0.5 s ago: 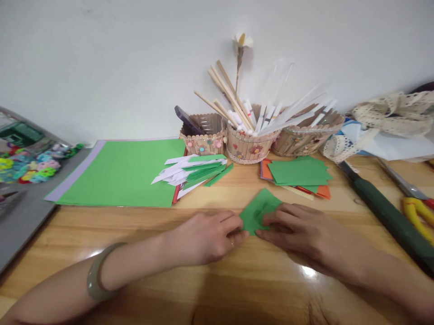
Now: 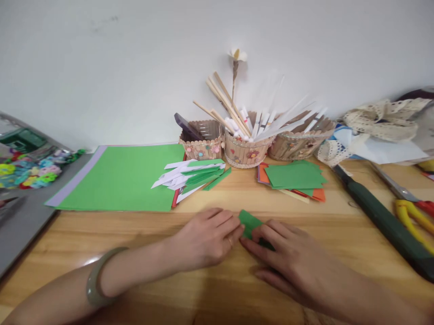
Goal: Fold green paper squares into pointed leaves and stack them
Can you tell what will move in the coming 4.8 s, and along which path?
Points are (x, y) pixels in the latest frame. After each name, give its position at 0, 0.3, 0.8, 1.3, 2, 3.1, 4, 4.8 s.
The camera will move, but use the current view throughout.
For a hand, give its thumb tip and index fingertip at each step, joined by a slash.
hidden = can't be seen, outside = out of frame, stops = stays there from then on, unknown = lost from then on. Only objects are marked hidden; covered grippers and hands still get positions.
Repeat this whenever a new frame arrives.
small creased green paper: (261, 235) (268, 246) (271, 251) (271, 256) (270, 257) (269, 257) (270, 257) (259, 218)
left hand: (238, 235)/(240, 230) (241, 240)/(240, 239) (241, 239)/(245, 235) (241, 238)/(246, 234) (235, 238)/(247, 232) (238, 237)/(246, 231) (237, 239)/(246, 233) (242, 245)/(248, 243)
right hand: (256, 268)/(244, 250) (264, 226)/(251, 218) (262, 223)/(254, 225) (262, 233)/(252, 228) (265, 233)/(249, 225) (266, 237)/(250, 230) (276, 236)/(262, 232) (270, 234)/(258, 233)

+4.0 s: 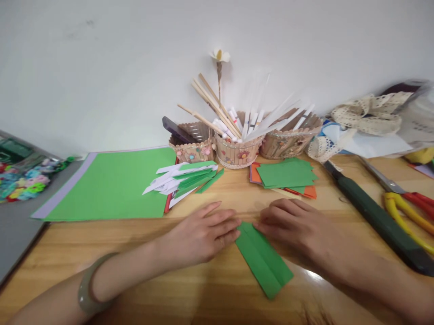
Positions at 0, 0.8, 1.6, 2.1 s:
small creased green paper: (263, 257) (251, 219) stops
left hand: (230, 241)/(239, 234) (235, 247)/(242, 244) (233, 246)/(236, 245) (243, 247)/(239, 245)
right hand: (268, 236)/(255, 233) (262, 235)/(251, 234) (258, 231)/(257, 240) (255, 232)/(256, 238)

